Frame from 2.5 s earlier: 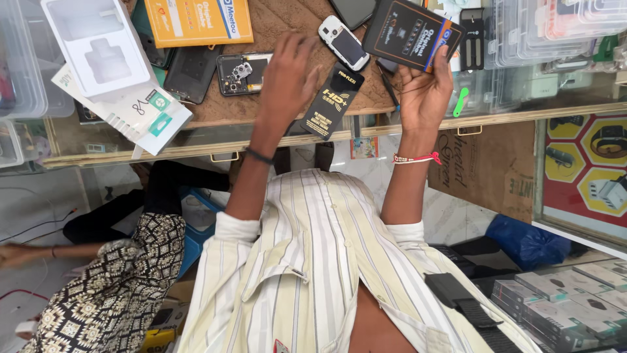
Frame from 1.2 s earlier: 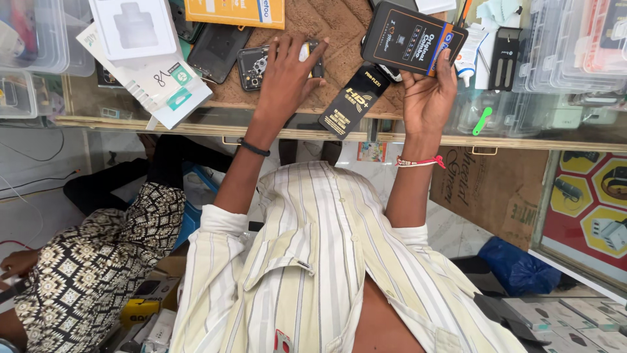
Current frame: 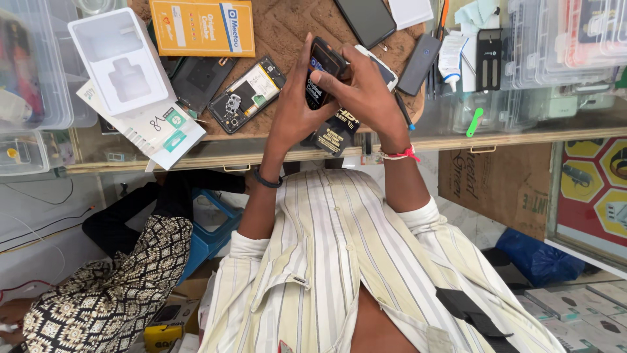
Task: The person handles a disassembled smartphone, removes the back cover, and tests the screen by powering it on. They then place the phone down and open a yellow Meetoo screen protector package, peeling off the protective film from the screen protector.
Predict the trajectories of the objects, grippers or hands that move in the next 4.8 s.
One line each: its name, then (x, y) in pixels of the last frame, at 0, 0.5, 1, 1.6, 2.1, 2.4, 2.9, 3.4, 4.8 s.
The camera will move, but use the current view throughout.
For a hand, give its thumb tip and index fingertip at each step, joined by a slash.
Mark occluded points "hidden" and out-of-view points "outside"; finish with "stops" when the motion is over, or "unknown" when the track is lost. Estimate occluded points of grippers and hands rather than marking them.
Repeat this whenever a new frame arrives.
opened smartphone with Meetoo-labelled screen: (322, 72) (295, 68) (304, 67) (315, 74) (309, 71) (301, 70) (306, 71) (313, 74) (311, 29)
left hand: (340, 103)/(306, 35) (258, 50)/(321, 26) (274, 46)/(332, 33) (291, 54)/(334, 58) (284, 52)/(332, 55) (272, 49)/(321, 46) (282, 53)/(321, 58) (294, 54)/(329, 74) (306, 14)/outside
right hand: (318, 77)/(336, 74) (372, 8)/(379, 7) (338, 11)/outside (327, 26)/(325, 13) (328, 22)/(323, 15) (323, 25)/(321, 7) (323, 31)/(320, 13) (325, 37)/(323, 20) (321, 38)/(320, 22)

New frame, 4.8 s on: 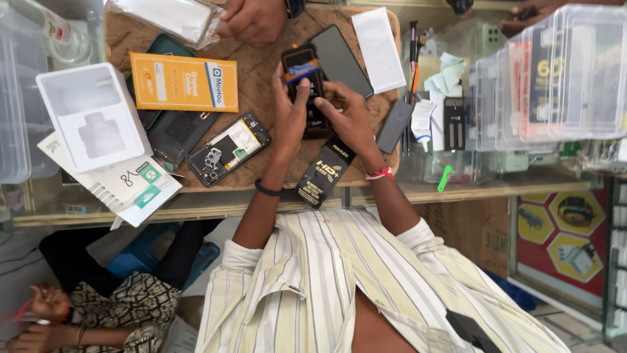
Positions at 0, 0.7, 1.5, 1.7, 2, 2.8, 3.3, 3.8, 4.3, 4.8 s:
opened smartphone with Meetoo-labelled screen: (307, 91) (307, 102) (319, 98) (324, 83) (310, 98) (319, 113) (323, 105) (318, 111) (319, 117) (321, 122)
left hand: (303, 80)/(287, 60) (275, 76)/(319, 74) (290, 76)/(327, 70) (295, 86)/(306, 65) (283, 81)/(322, 75) (293, 88)/(321, 79) (305, 89)/(322, 78) (310, 104)/(315, 79) (308, 111)/(306, 87) (301, 116)/(306, 96)
right hand: (316, 100)/(315, 87) (320, 100)/(327, 97) (325, 109)/(329, 91) (329, 104)/(336, 84) (307, 139)/(307, 106) (325, 122)/(341, 100) (333, 132)/(334, 107) (336, 147)/(336, 121) (335, 146)/(336, 121) (330, 147)/(331, 130)

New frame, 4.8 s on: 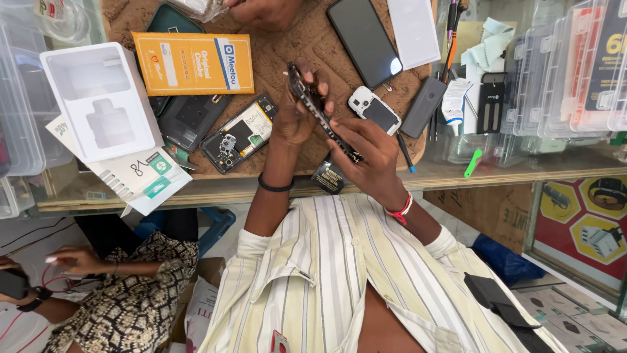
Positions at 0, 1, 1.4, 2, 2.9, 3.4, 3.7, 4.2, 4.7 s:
opened smartphone with Meetoo-labelled screen: (322, 114) (324, 102) (320, 89) (315, 89) (315, 87) (315, 84) stops
left hand: (300, 107)/(307, 82) (322, 93)/(313, 75) (322, 93)/(314, 69) (311, 78)/(301, 64) (299, 68)/(299, 48) (287, 64)/(300, 51) (284, 67)/(302, 50) (279, 68)/(305, 58) (293, 72)/(306, 52)
right hand: (331, 141)/(333, 124) (340, 108)/(336, 103) (342, 108)/(338, 102) (331, 101)/(329, 87) (337, 86)/(329, 81) (340, 85)/(330, 79) (341, 85)/(332, 81) (346, 83)/(337, 78) (324, 102)/(333, 79)

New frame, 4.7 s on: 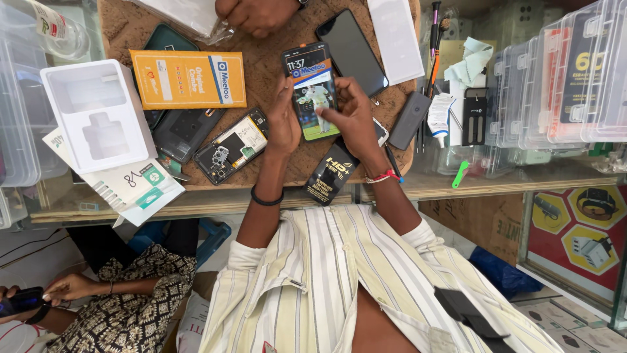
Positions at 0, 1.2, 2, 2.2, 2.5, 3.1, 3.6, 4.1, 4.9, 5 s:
opened smartphone with Meetoo-labelled screen: (313, 92) (318, 86) (308, 47) (312, 45) (313, 50) (306, 57) (301, 51) (315, 40) (310, 45) (308, 46)
left hand: (287, 81)/(300, 64) (291, 76)/(308, 65) (278, 43)/(293, 25) (280, 46)/(298, 32) (279, 51)/(293, 35) (273, 50)/(291, 35) (267, 51)/(284, 37) (300, 70)/(299, 31) (297, 49)/(307, 25) (295, 51)/(307, 29)
right hand: (318, 110)/(326, 89) (325, 103)/(327, 80) (320, 59)/(316, 40) (323, 59)/(321, 37) (319, 61)/(322, 37) (304, 79)/(315, 29) (309, 91)/(307, 32) (330, 68)/(332, 29) (322, 74)/(319, 40) (320, 75)/(316, 40)

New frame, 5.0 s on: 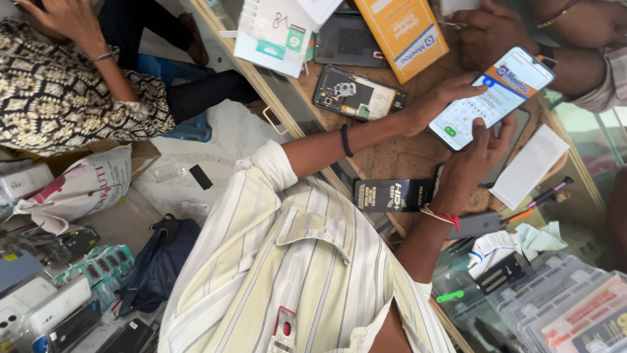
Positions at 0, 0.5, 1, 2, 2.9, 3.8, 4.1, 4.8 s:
opened smartphone with Meetoo-labelled screen: (491, 98) (500, 97) (487, 105) (480, 102) (473, 96) (478, 101) (475, 101) (479, 95)
left hand: (481, 90)/(497, 88) (470, 82)/(489, 77) (456, 91)/(472, 74) (464, 71)/(484, 66) (461, 65)/(485, 64) (479, 83)/(484, 85) (490, 88)/(489, 81) (492, 91)/(497, 79)
right hand: (478, 123)/(504, 101) (503, 118)/(513, 101) (520, 122)/(507, 111) (500, 114)/(489, 106) (444, 135)/(503, 90) (482, 115)/(508, 89) (480, 113)/(505, 89) (475, 113)/(503, 91)

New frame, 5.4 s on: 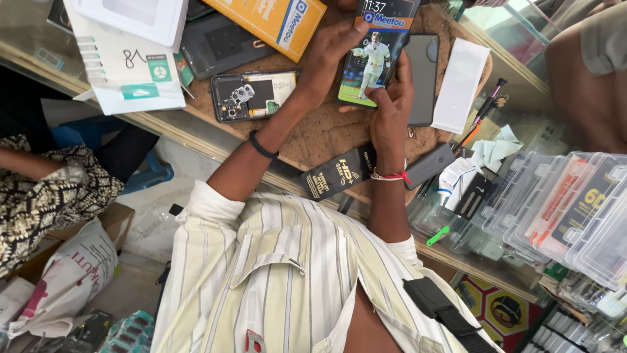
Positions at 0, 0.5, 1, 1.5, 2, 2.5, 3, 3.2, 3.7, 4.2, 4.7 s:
opened smartphone with Meetoo-labelled screen: (375, 51) (381, 53) (381, 51) (383, 45) (395, 37) (391, 24) (389, 18) (386, 18) (366, 25) (371, 47) (362, 43)
left hand: (361, 28)/(380, 30) (353, 25)/(377, 41) (352, 21)/(375, 35) (352, 16)/(369, 29) (394, 62)/outside (398, 64)/outside (394, 61)/(378, 2) (389, 54)/(382, 5) (358, 21)/(381, 7) (357, 25)/(390, 36) (344, 18)/(385, 20)
right hand: (372, 89)/(390, 39) (406, 67)/(391, 45) (406, 64)/(392, 40) (399, 65)/(387, 37) (400, 66)/(400, 34) (386, 77)/(397, 39) (373, 78)/(390, 45) (368, 78)/(380, 51) (385, 76)/(386, 59) (395, 64)/(405, 49) (346, 83)/(373, 48)

